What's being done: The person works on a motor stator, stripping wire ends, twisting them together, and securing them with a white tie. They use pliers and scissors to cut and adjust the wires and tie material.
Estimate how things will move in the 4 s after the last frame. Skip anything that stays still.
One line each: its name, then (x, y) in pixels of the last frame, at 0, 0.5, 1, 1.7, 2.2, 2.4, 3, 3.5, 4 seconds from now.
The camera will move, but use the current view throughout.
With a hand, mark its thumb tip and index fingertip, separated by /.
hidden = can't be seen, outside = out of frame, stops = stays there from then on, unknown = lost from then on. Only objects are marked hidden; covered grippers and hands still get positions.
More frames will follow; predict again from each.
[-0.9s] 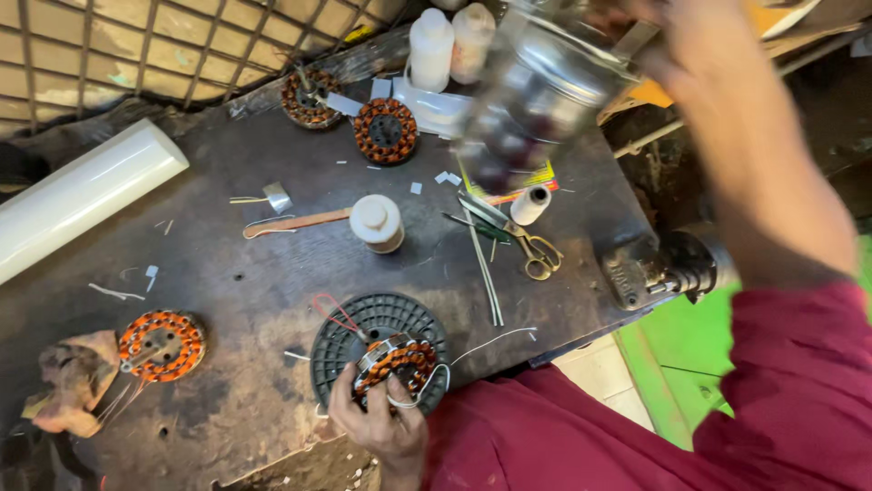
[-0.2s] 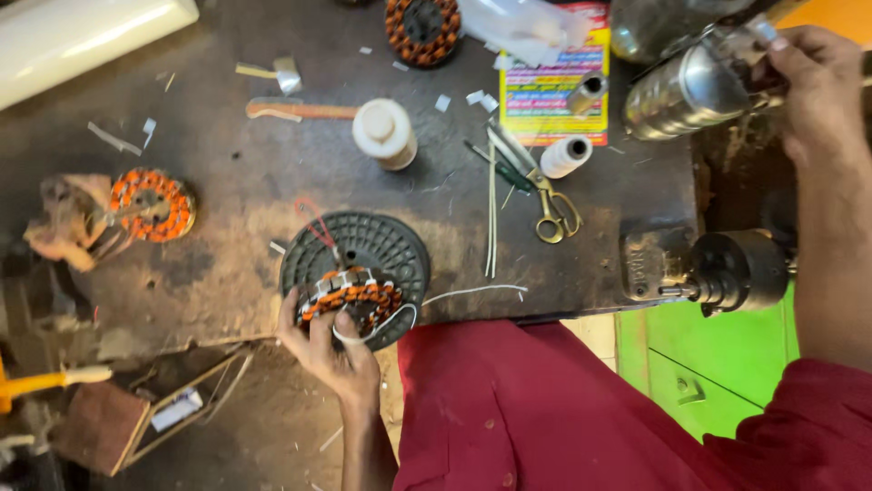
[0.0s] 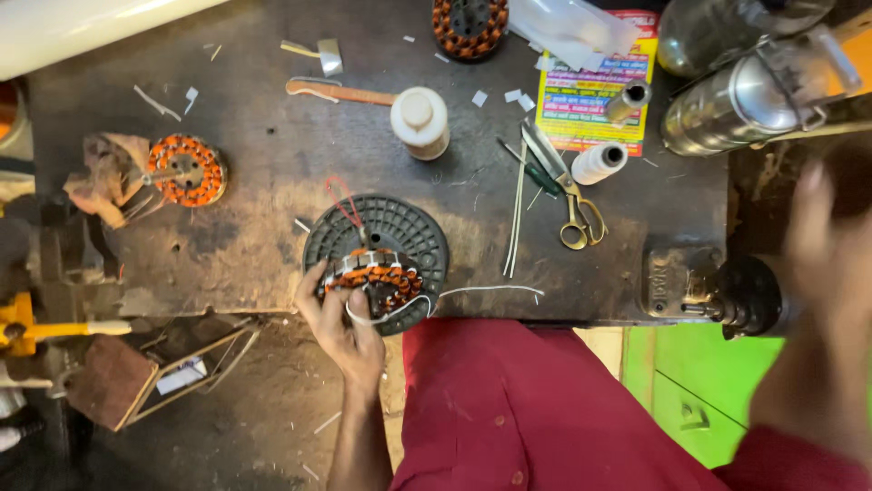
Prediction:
copper-wound motor stator with red leads: (373, 280) (383, 290) (381, 284) (383, 296) (385, 288) (379, 287) (391, 272) (373, 253) (387, 262)
brass-handled scissors: (568, 190) (582, 195) (595, 218) (454, 292) (457, 284) (511, 230) (478, 232) hidden hidden
long white tie string: (439, 296) (463, 302) (460, 303) (462, 311) (462, 308) (450, 313) (447, 306) (423, 296) (423, 296)
left hand: (356, 285)/(356, 289) (378, 295)/(371, 299) (378, 292)/(369, 291) (400, 307)/(387, 302) (399, 305)/(390, 299) (347, 290)/(348, 288) (338, 268)/(341, 270) (302, 298)/(291, 281) (320, 332)/(304, 306)
right hand: (769, 171)/(765, 156) (592, 218)/(595, 191) (605, 236)/(588, 253) (513, 270)/(505, 300) (505, 282)/(501, 291) (537, 258)/(530, 261) (416, 267)/(414, 231) (389, 274)/(382, 262) (411, 300)/(405, 258)

